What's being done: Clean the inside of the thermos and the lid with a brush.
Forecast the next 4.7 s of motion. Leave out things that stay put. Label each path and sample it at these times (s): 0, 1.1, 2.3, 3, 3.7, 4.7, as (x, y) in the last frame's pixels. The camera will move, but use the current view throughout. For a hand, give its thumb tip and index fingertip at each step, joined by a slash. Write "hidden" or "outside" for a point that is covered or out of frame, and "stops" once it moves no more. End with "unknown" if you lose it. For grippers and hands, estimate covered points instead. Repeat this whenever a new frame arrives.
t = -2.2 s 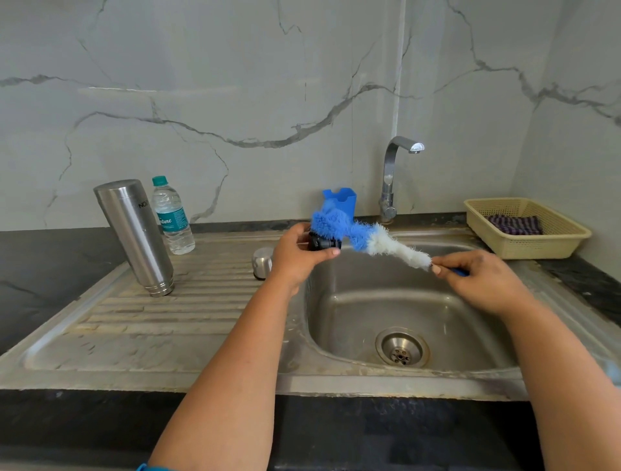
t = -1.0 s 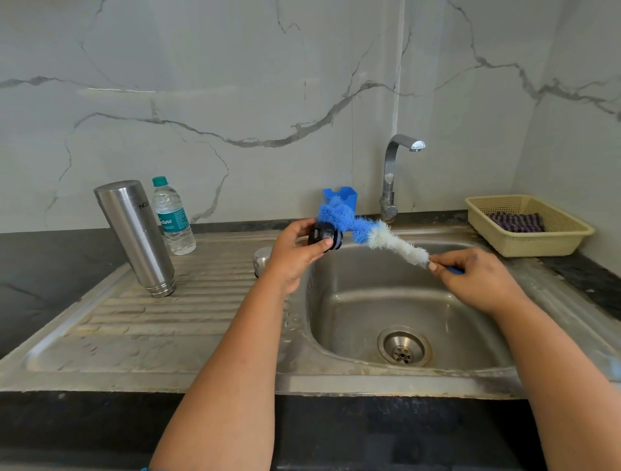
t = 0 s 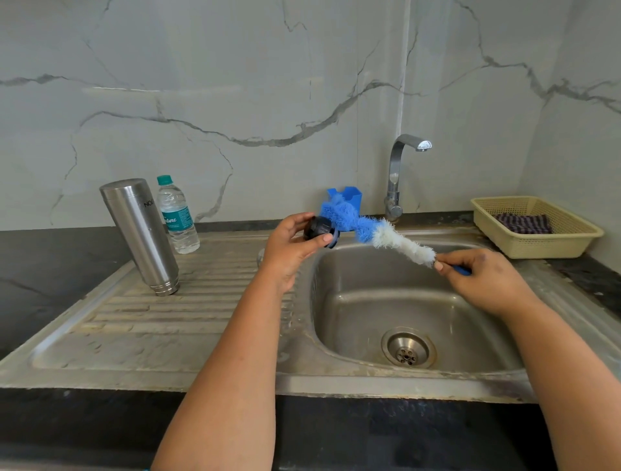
blue and white bottle brush: (407, 247) (405, 247) (398, 247) (391, 247) (394, 241) (410, 242)
black thermos stopper: (321, 231) (316, 229) (309, 233) (317, 233) (316, 230) (287, 227)
left hand: (333, 238)/(315, 217) (327, 231)/(318, 217) (323, 238)/(306, 223) (331, 243)/(314, 222) (310, 226)/(316, 228) (295, 221)/(288, 224)
right hand: (438, 265)/(431, 257) (436, 265)/(426, 259) (434, 260)/(425, 253) (422, 260)/(413, 253) (423, 260)/(416, 251) (432, 263)/(425, 262)

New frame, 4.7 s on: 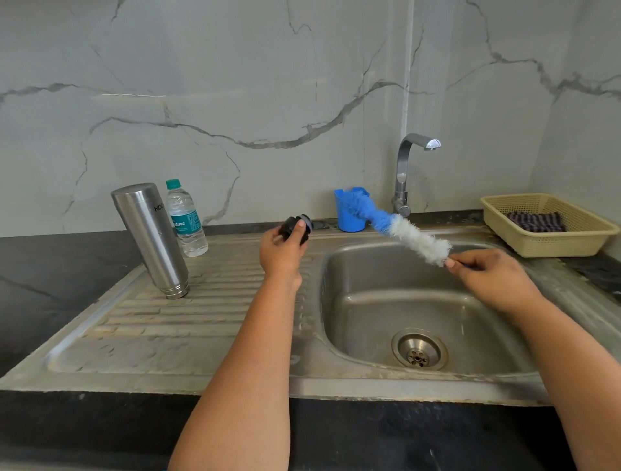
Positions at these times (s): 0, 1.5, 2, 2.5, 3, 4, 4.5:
blue and white bottle brush: (420, 242) (409, 253) (401, 255) (410, 264) (403, 253) stops
black thermos stopper: (296, 229) (315, 230) (321, 235) (318, 232) stops
left hand: (303, 223)/(296, 226) (333, 245)/(317, 219) (335, 245)/(317, 225) (330, 244)/(312, 222) (337, 246)/(321, 228) (334, 242)/(315, 225) (332, 242)/(312, 225)
right hand: (444, 263)/(436, 262) (438, 272)/(430, 277) (433, 273)/(425, 281) (442, 276)/(437, 280) (430, 272)/(423, 276) stops

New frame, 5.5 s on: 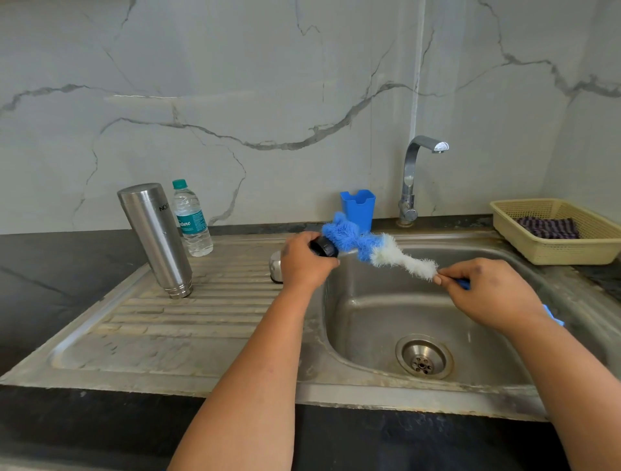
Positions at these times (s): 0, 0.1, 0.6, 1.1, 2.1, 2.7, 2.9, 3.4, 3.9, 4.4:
blue and white bottle brush: (408, 261) (407, 260) (412, 261) (413, 256) (405, 261) (404, 256) (412, 254) (407, 249) (410, 252) (413, 248)
black thermos stopper: (324, 247) (333, 248) (329, 236) (314, 234) (312, 231) (315, 227) (334, 229) (332, 241) (334, 238) (330, 246)
left hand: (339, 261)/(324, 238) (340, 260)/(324, 236) (349, 244)/(327, 224) (334, 234)/(314, 230) (313, 224)/(313, 228) (320, 221)/(323, 228) (331, 223)/(325, 228) (347, 249)/(329, 232) (337, 239)/(332, 233) (344, 250)/(321, 238)
right hand: (438, 276)/(432, 275) (438, 276)/(433, 276) (444, 277)/(438, 278) (442, 275)/(436, 275) (432, 277)/(425, 280) (435, 270)/(429, 270) (440, 270)/(434, 272) (438, 265)/(434, 262) (437, 270)/(432, 269) (442, 268)/(436, 268)

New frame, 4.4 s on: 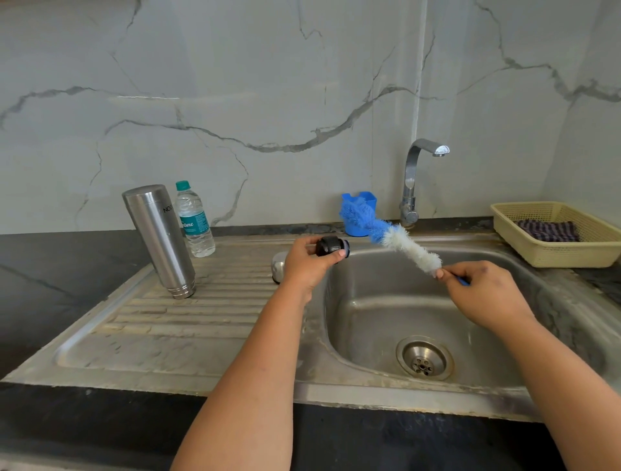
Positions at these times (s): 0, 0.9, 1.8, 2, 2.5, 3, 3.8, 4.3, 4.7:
blue and white bottle brush: (413, 251) (357, 256) (380, 251) (394, 226) (393, 170) (362, 178) (435, 251) (420, 257) (402, 261)
black thermos stopper: (332, 248) (224, 273) (231, 275) stops
steel thermos cup lid: (279, 267) (279, 267) (285, 263) (299, 240) (321, 242) (326, 241) (331, 246) (323, 245) (336, 249)
left hand: (345, 252)/(323, 240) (236, 287)/(221, 264) (301, 266)/(281, 252) (311, 240)/(286, 234) (328, 236)/(312, 244) (336, 236)/(319, 242) (331, 235)/(332, 245) (342, 250)/(309, 241) (349, 262)/(323, 244)
right hand: (442, 270)/(436, 270) (377, 272)/(376, 282) (402, 267)/(400, 277) (415, 247)/(417, 249) (419, 167)/(413, 162) (372, 156)/(378, 155) (474, 273)/(470, 266) (449, 272)/(434, 259) (429, 280)/(411, 277)

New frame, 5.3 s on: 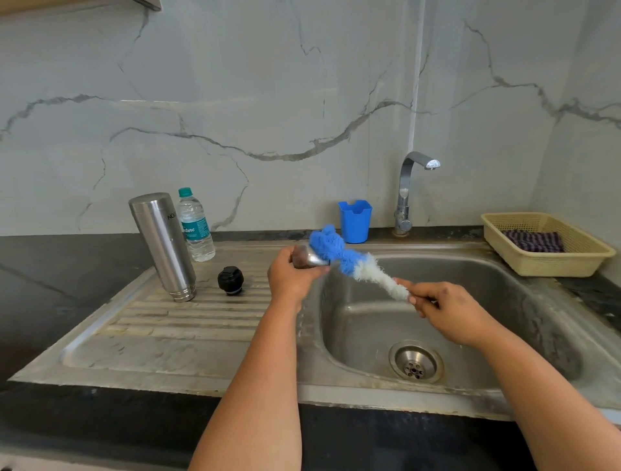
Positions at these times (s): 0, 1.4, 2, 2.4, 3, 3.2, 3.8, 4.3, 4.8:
blue and white bottle brush: (383, 279) (399, 276) (402, 266) (406, 272) (398, 266) (404, 263) (398, 277) (399, 268) (405, 260)
steel thermos cup lid: (310, 256) (314, 252) (324, 251) (317, 248) (333, 254) (337, 254) (311, 250) (334, 258) (339, 252)
left hand: (336, 272)/(310, 249) (333, 260)/(308, 240) (337, 258)/(315, 241) (338, 262)/(312, 242) (345, 254)/(326, 243) (344, 263)/(328, 239) (333, 267)/(307, 239) (347, 275)/(329, 243) (337, 250)/(334, 241)
right hand: (410, 295)/(388, 291) (425, 292)/(406, 281) (431, 286)/(414, 263) (433, 291)/(417, 286) (425, 287)/(411, 267) (428, 286)/(414, 269) (426, 294)/(414, 291) (426, 289)/(414, 279) (433, 281)/(421, 273)

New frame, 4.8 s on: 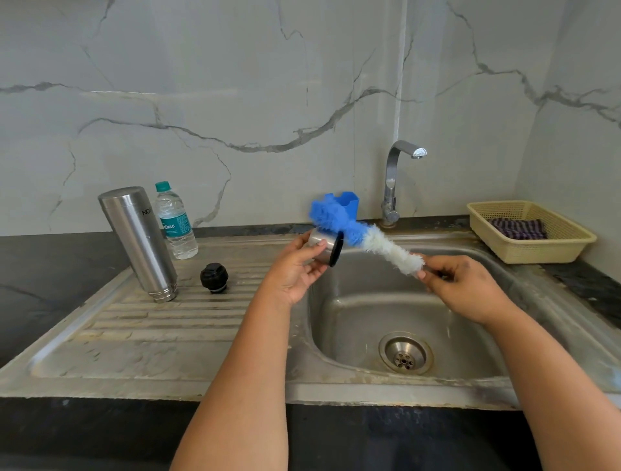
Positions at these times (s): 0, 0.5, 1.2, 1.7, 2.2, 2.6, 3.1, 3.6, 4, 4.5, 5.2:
blue and white bottle brush: (393, 252) (381, 272) (367, 266) (369, 263) (368, 265) (372, 267) (373, 263) (372, 267) (370, 276) (370, 264) (369, 257)
steel thermos cup lid: (326, 246) (316, 258) (307, 249) (296, 246) (302, 250) (308, 234) (306, 233) (311, 244) (301, 239) (303, 227) (296, 242)
left hand: (323, 243)/(320, 234) (319, 243)/(317, 250) (311, 242)/(311, 241) (299, 224)/(301, 235) (299, 228)/(306, 242) (302, 225)/(309, 235) (294, 222)/(305, 230) (304, 228)/(309, 239) (308, 230)/(305, 229) (311, 224)/(314, 225) (316, 253)/(290, 228)
right hand: (422, 272)/(410, 264) (417, 282)/(399, 265) (402, 284)/(386, 273) (395, 273)/(395, 264) (395, 275)/(399, 278) (392, 280)/(400, 292) (393, 274)/(401, 290) (391, 279)/(399, 290) (392, 281)/(388, 305) (392, 273)/(393, 293) (397, 274)/(383, 251)

